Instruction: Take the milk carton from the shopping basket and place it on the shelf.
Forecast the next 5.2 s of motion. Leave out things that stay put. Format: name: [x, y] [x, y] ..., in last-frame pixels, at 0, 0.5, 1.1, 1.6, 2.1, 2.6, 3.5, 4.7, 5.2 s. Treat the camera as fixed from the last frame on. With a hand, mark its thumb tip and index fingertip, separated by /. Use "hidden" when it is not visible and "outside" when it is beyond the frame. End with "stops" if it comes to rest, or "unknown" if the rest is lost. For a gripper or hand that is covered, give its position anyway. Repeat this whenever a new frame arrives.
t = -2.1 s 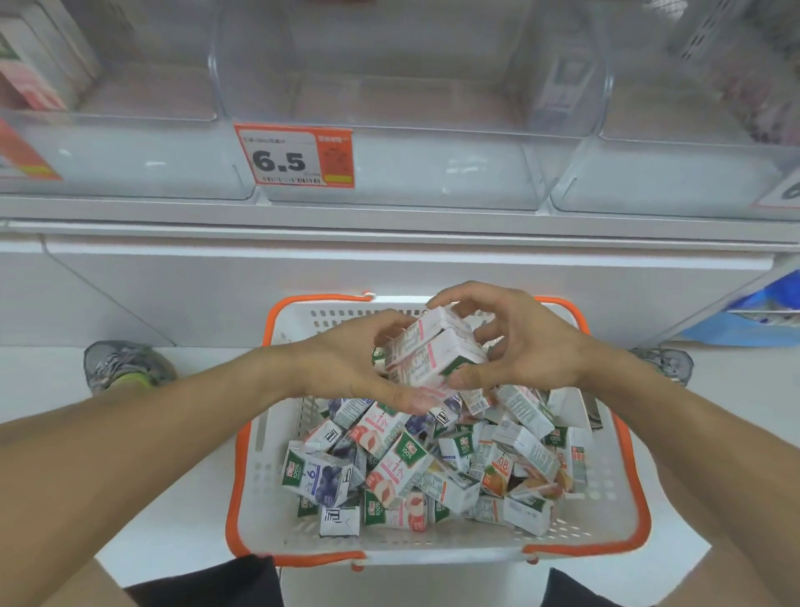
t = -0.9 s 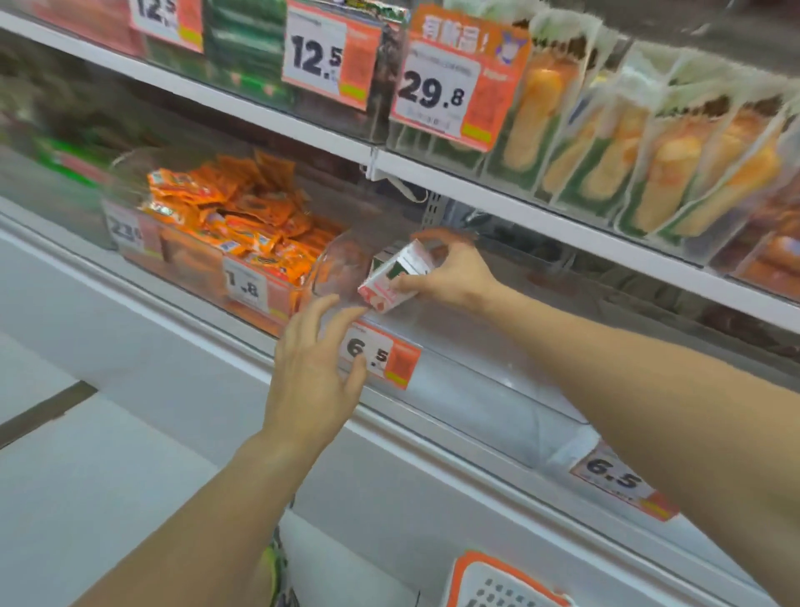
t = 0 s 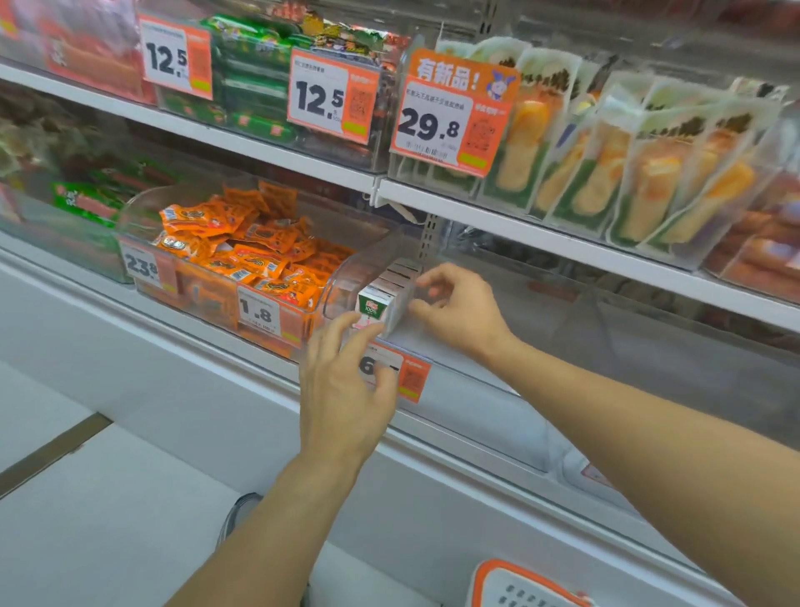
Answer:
pink peach drink carton: hidden hidden hidden outside outside outside outside [564, 459] [516, 432]
orange-print drink carton: outside outside outside outside outside outside outside [592, 353] [594, 358]
left hand: [379, 363]/[383, 327] outside outside outside outside outside outside [596, 455]/[565, 426] [539, 447]/[526, 382]
right hand: [415, 305]/[419, 289] outside outside outside outside outside outside [613, 337]/[625, 311] [569, 420]/[558, 394]

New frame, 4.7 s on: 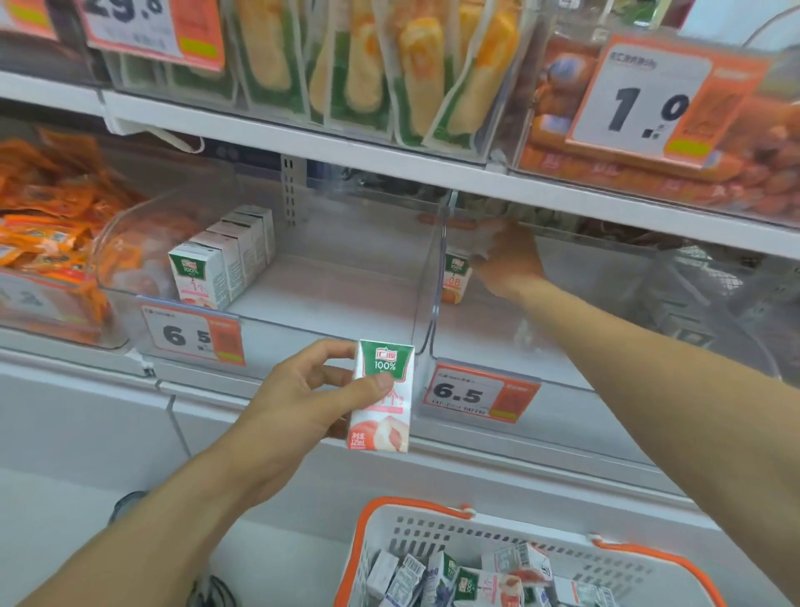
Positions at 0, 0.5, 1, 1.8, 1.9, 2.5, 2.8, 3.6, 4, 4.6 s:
pink peach drink carton: [381, 395] [296, 381] [187, 250] [177, 278] stops
pink peach drink carton: outside outside outside outside outside outside outside outside [581, 560] [324, 319]
purple grape drink carton: outside outside outside outside outside outside outside outside [491, 577] [216, 405]
left hand: [396, 386]/[383, 360] [303, 395]/[299, 322] [194, 350]/[144, 289] [286, 415]/[283, 398] [359, 493]/[351, 470] outside outside outside [559, 599]/[536, 568] [242, 392]/[245, 373]
right hand: [471, 256]/[483, 227] [332, 357]/[333, 329] [203, 260]/[224, 239] [255, 390]/[287, 379] [349, 511]/[374, 485] outside outside outside [632, 572]/[613, 532] [365, 337]/[397, 324]

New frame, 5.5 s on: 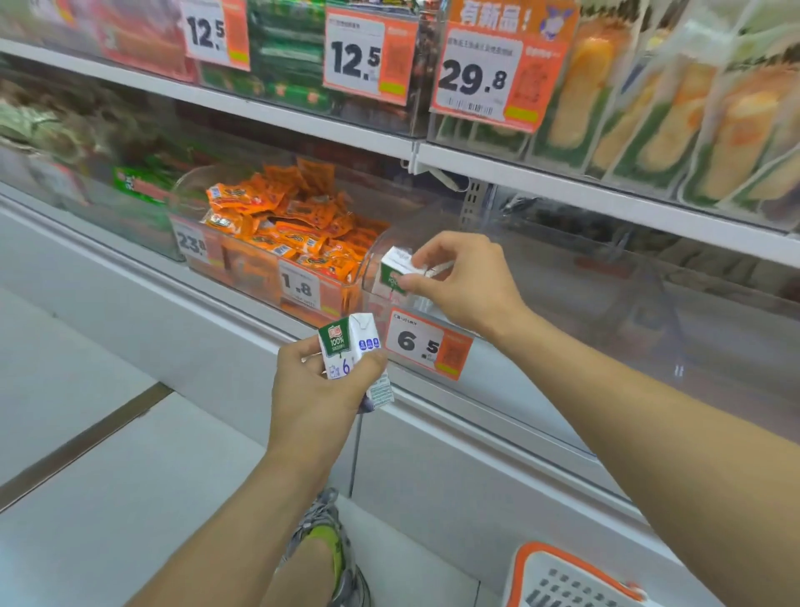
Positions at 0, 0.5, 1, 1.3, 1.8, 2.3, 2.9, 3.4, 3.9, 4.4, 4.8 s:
pink peach drink carton: [399, 278] [391, 299] stops
purple grape drink carton: [355, 362] [428, 341] outside outside outside outside stops
left hand: [380, 355]/[342, 340] [470, 359]/[417, 312] outside outside outside outside outside outside outside outside outside
right hand: [397, 278]/[415, 267] [475, 282]/[476, 298] outside outside outside outside outside outside outside outside outside

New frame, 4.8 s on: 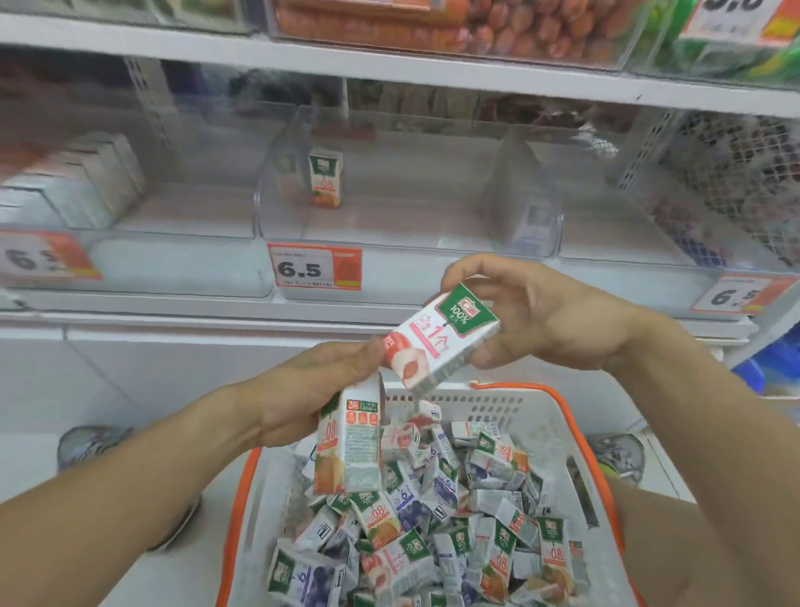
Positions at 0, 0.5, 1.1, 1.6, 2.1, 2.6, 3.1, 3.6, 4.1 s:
pink peach drink carton: [440, 338] [232, 293] [136, 159] [142, 173] stops
orange-print drink carton: [349, 438] [152, 406] [55, 298] [45, 290] [194, 329] [338, 168] [320, 186] stops
left hand: [400, 359]/[423, 377] [192, 298]/[225, 328] [29, 249]/[63, 278] [12, 249]/[65, 261] [199, 291]/[206, 253] [296, 242]/[242, 162] [305, 253]/[254, 168] [306, 237]/[304, 216] [405, 451]/[402, 411]
right hand: [477, 365]/[445, 301] [243, 289]/[264, 252] [135, 148]/[139, 124] [106, 144]/[98, 132] [193, 335]/[176, 277] [345, 188]/[365, 143] [318, 192]/[346, 162] [380, 238]/[380, 230] [460, 483]/[462, 460]

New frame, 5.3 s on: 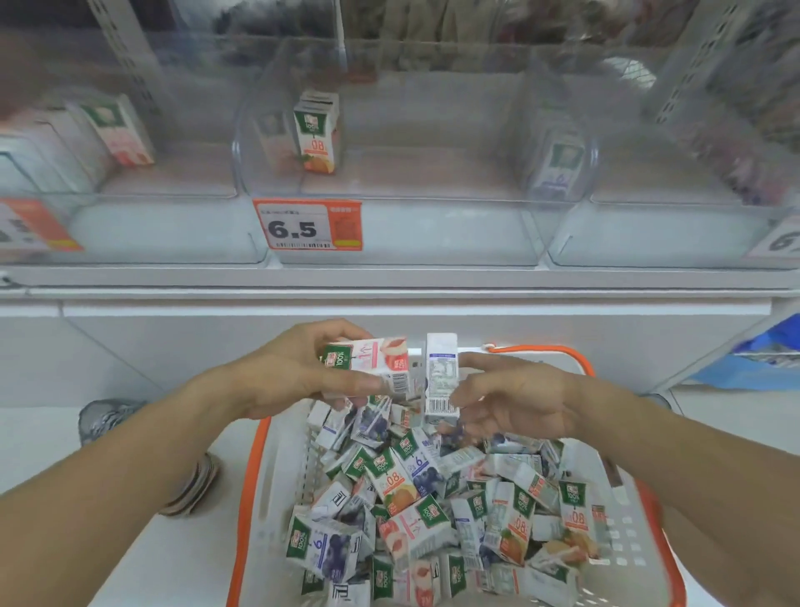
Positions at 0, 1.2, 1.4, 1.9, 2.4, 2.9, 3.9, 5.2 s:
pink peach drink carton: [368, 365] [472, 239] [472, 239] [482, 244] [386, 256] [46, 87] [118, 136] [113, 137]
purple grape drink carton: [441, 377] [588, 167] stops
left hand: [375, 393]/[377, 359] [492, 244]/[487, 169] [490, 240]/[486, 167] [494, 249]/[516, 174] [377, 250]/[379, 140] [37, 180]/outside [87, 217]/[57, 191] [379, 500]/[371, 468]
right hand: [448, 409]/[431, 379] [581, 179]/[599, 145] [576, 183]/[606, 147] [630, 149]/[637, 140] [418, 227]/[417, 165] [33, 68]/[44, 20] [110, 136]/[125, 79] [439, 468]/[444, 455]

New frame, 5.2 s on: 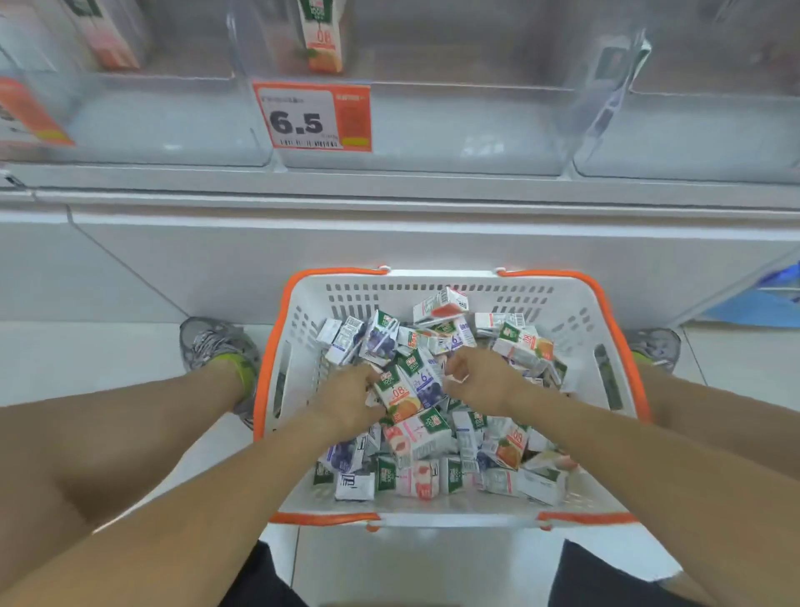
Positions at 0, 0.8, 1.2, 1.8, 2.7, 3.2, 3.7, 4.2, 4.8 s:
purple grape drink carton: [421, 377] [451, 367] [458, 314] [764, 29] [627, 100] [638, 82] stops
orange-print drink carton: [396, 394] [402, 393] [408, 382] [506, 212] [515, 204] [487, 172] outside [317, 38] outside
left hand: [386, 409]/[379, 382] [402, 381]/[386, 371] [411, 386]/[394, 359] [501, 212]/[495, 172] [505, 211]/[517, 166] [495, 166]/[501, 127] [281, 74]/outside [303, 98]/outside [286, 57]/outside
right hand: [444, 383]/[449, 373] [454, 377]/[463, 369] [463, 337]/[480, 318] [787, 41]/[772, 46] [629, 86]/[655, 63] [486, 176]/[481, 121] outside [310, 45]/[334, 31] outside

